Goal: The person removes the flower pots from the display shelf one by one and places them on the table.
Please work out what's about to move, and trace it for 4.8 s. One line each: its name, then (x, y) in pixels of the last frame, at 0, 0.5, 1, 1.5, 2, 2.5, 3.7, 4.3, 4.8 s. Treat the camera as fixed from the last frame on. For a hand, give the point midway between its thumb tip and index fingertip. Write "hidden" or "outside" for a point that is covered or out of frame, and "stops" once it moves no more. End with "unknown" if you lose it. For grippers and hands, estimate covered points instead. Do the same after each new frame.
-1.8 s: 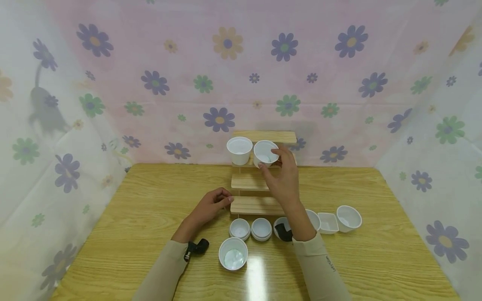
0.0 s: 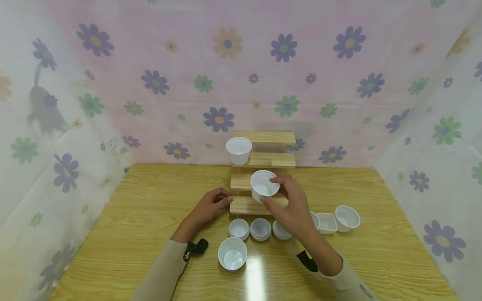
white round flower pot: (264, 186) (262, 200) (261, 216) (262, 221) (264, 220) (265, 219) (263, 234) (262, 247) (261, 249)
right hand: (261, 190) (260, 206) (258, 221) (259, 226) (261, 225) (262, 225) (262, 240) (262, 252) (262, 255)

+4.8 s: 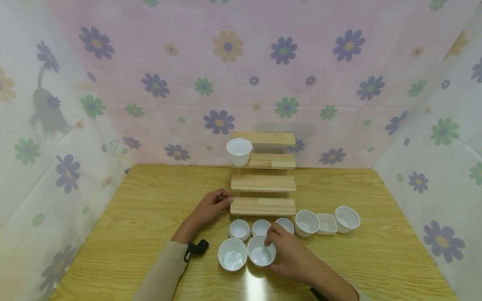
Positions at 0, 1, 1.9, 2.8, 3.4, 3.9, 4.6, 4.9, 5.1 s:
white round flower pot: (239, 150) (239, 150) (239, 150) (241, 151) (245, 157) (252, 169) (263, 193) (268, 199) (271, 202)
right hand: (262, 257) (266, 230) (250, 165) (239, 158) (245, 164) (252, 179) (263, 204) (268, 211) (271, 214)

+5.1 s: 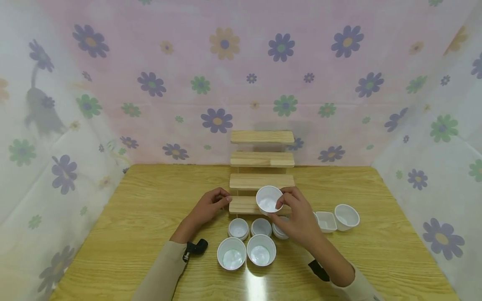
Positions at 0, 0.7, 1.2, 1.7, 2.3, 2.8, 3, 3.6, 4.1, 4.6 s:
white round flower pot: (270, 201) (277, 212) (280, 221) (285, 230) (291, 235) (294, 238) (294, 242) (292, 249) stops
right hand: (270, 213) (277, 226) (282, 235) (287, 243) (293, 249) (298, 253) (298, 256) (295, 262) (293, 264) (294, 257)

